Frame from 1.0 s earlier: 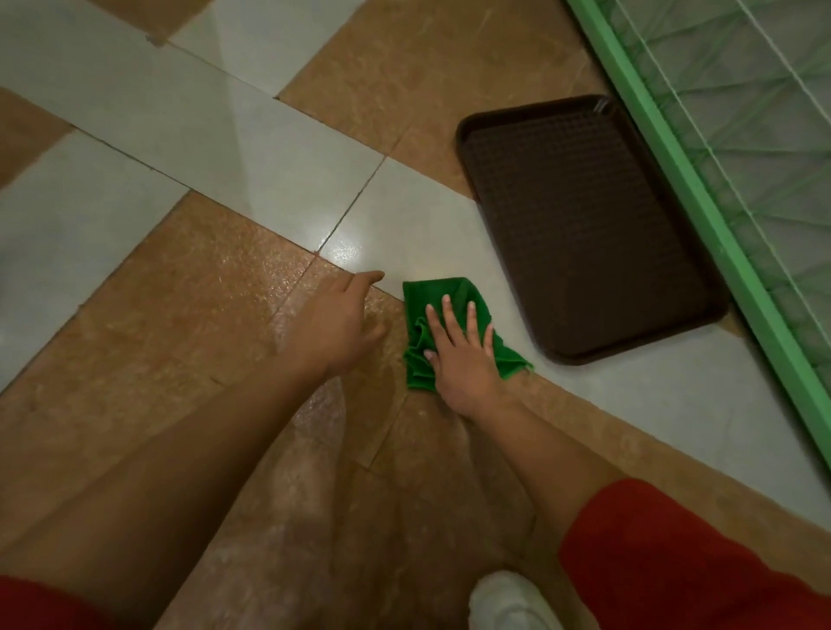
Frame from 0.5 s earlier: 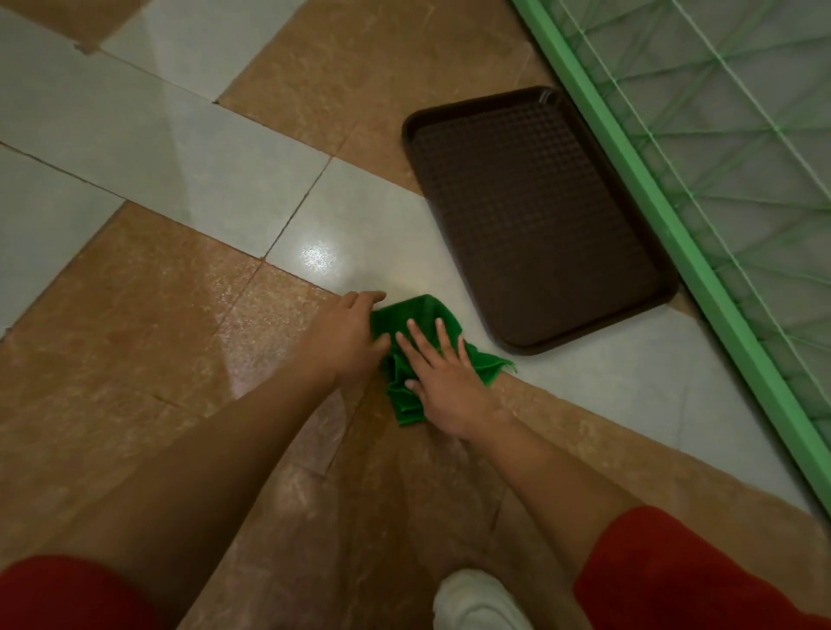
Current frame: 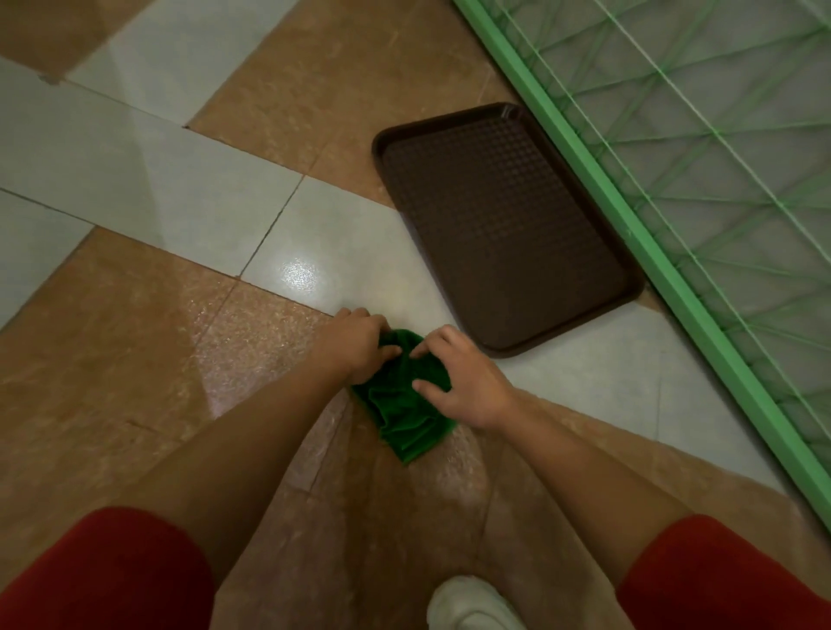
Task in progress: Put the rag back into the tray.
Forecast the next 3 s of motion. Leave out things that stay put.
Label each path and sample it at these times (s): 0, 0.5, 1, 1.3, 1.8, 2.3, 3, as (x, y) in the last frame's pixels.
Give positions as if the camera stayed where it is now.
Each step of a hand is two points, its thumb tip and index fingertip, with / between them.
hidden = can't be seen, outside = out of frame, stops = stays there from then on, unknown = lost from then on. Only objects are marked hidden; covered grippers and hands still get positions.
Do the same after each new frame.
green rag: (406, 394) (418, 359) (471, 305) (504, 277) (545, 252) (522, 283) (517, 286)
left hand: (399, 342)/(384, 329) (432, 306)/(419, 310) (499, 251)/(477, 257) (528, 223)/(519, 227) (516, 231)/(525, 229) (498, 261)/(498, 273) (498, 300)/(496, 274)
right hand: (410, 378)/(411, 352) (425, 337)/(449, 295) (505, 281)/(490, 256) (536, 258)/(530, 239) (554, 245)/(551, 224) (513, 294)/(501, 277) (515, 295)/(511, 272)

